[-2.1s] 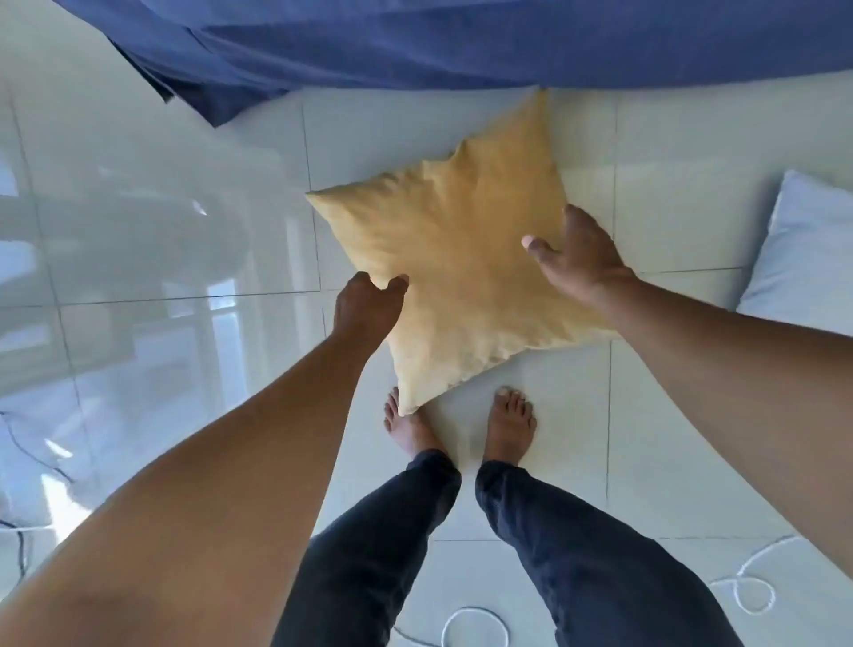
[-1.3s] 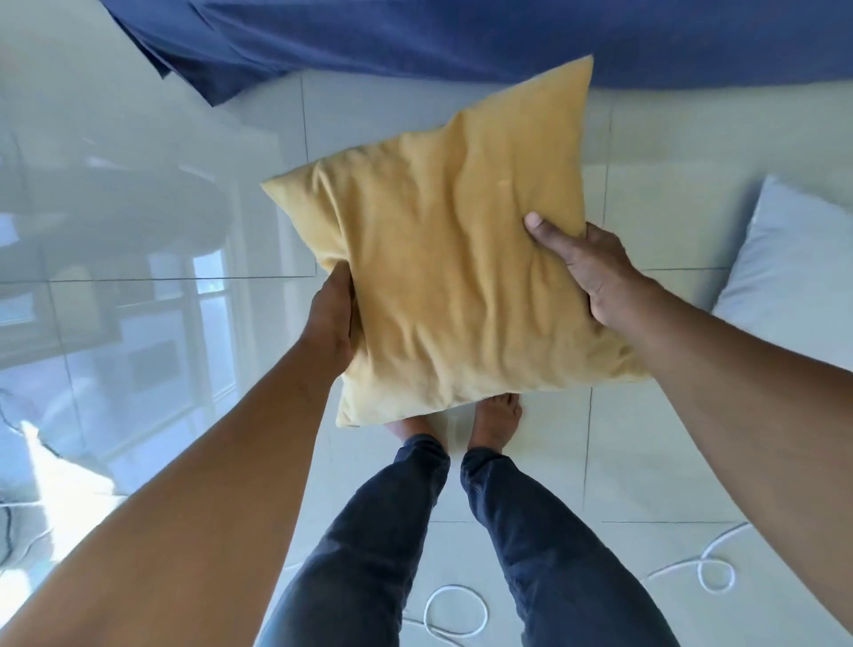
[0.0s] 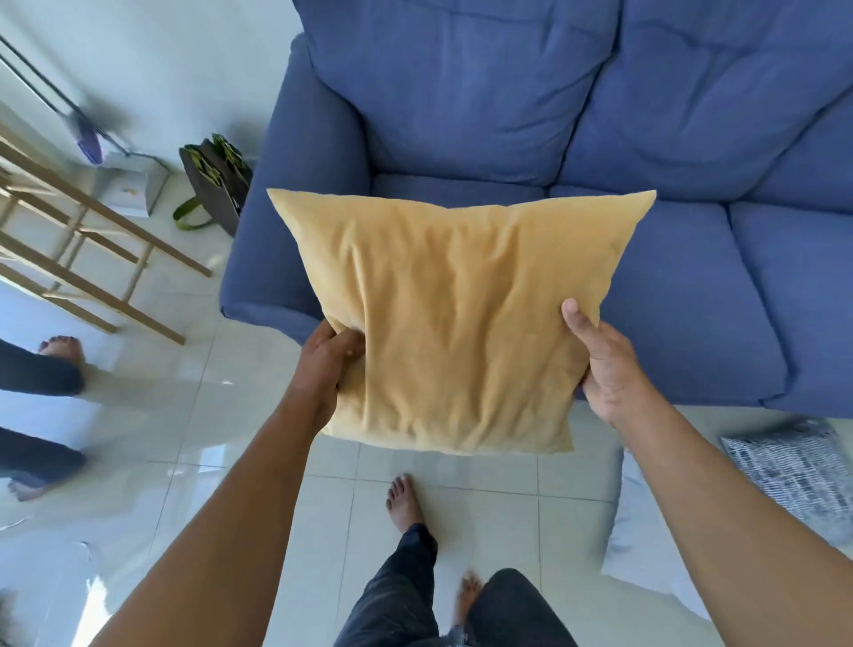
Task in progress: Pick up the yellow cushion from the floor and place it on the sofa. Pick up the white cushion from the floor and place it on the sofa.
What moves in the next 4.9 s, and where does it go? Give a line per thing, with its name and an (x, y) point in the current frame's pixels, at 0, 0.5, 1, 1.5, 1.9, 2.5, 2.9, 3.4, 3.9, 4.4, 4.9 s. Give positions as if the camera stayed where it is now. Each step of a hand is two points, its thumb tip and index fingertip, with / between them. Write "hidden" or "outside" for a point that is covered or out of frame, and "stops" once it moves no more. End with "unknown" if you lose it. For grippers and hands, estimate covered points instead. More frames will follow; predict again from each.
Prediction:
yellow cushion: (460, 323) (472, 209) (470, 151) (461, 166) (463, 167) (465, 157) (418, 166) stops
left hand: (360, 343)/(368, 325) (384, 205)/(396, 175) (401, 128)/(408, 106) (407, 125)/(405, 119) (402, 36)/(398, 39) (385, 27)/(379, 34) (424, 58)/(426, 54) (629, 176)/(626, 167) (842, 397)/(846, 358) outside (781, 509)/(780, 490)
right hand: (562, 294)/(552, 298) (573, 132)/(565, 153) (548, 70)/(551, 88) (520, 126)/(529, 127) (535, 46)/(544, 54) (564, 43)/(565, 44) (587, 64)/(584, 77) (705, 225)/(738, 229) outside outside (780, 580)/(789, 608)

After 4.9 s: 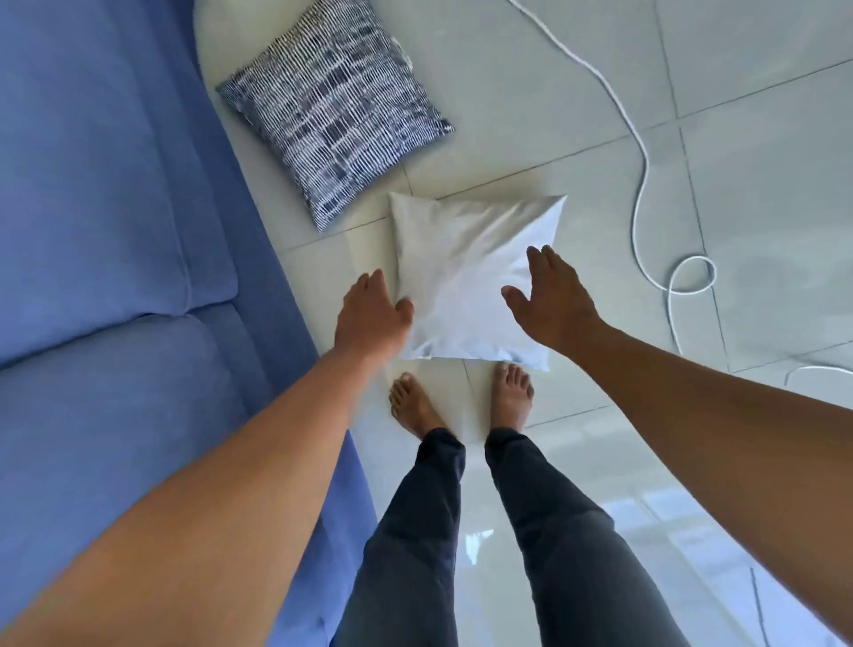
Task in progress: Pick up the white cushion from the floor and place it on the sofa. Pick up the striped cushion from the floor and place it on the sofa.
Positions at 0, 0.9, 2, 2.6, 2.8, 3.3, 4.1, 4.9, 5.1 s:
white cushion: (473, 277) (470, 278) (92, 429) outside outside outside outside outside outside
left hand: (403, 296)/(372, 274) (420, 264)/(416, 270) outside outside outside outside outside outside outside
right hand: (509, 288)/(538, 251) (520, 243)/(527, 264) outside outside outside outside outside outside outside

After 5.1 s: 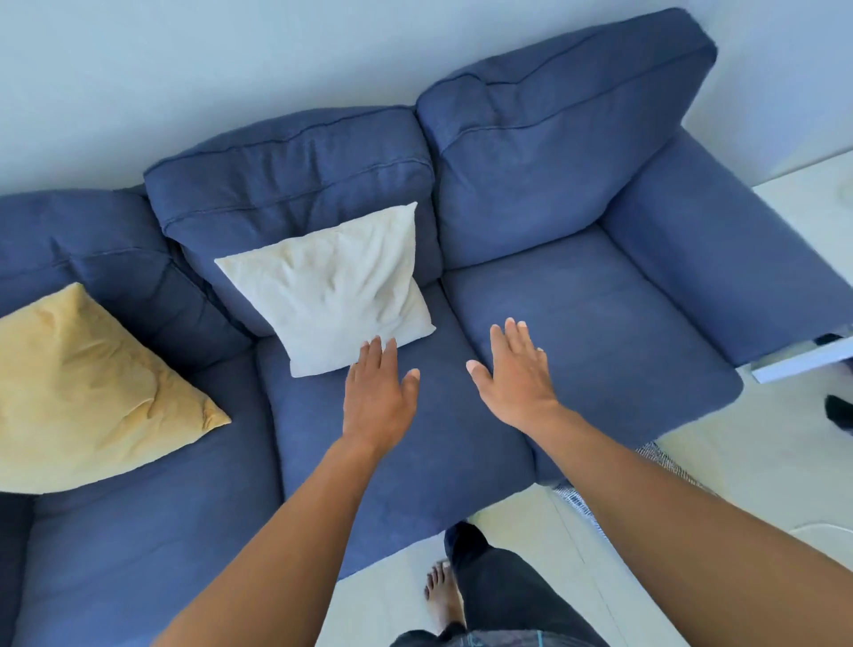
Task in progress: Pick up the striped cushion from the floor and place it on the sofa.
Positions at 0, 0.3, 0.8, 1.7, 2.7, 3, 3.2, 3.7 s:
black-and-white striped cushion: (633, 483) (633, 483) (633, 483) (633, 483) (722, 521) (813, 530) (847, 515) (750, 367)
left hand: (414, 373)/(388, 342) (522, 443)/(495, 393) (734, 509)/(716, 452) (672, 484)/(659, 460) (683, 489)/(670, 487) (746, 491)/(742, 484) (769, 470)/(754, 465) (669, 344)/(633, 341)
right hand: (478, 363)/(502, 330) (573, 442)/(605, 406) (819, 555)/outside (729, 522)/(752, 525) (749, 536)/(762, 553) (850, 546)/(845, 553) outside (800, 358)/(805, 357)

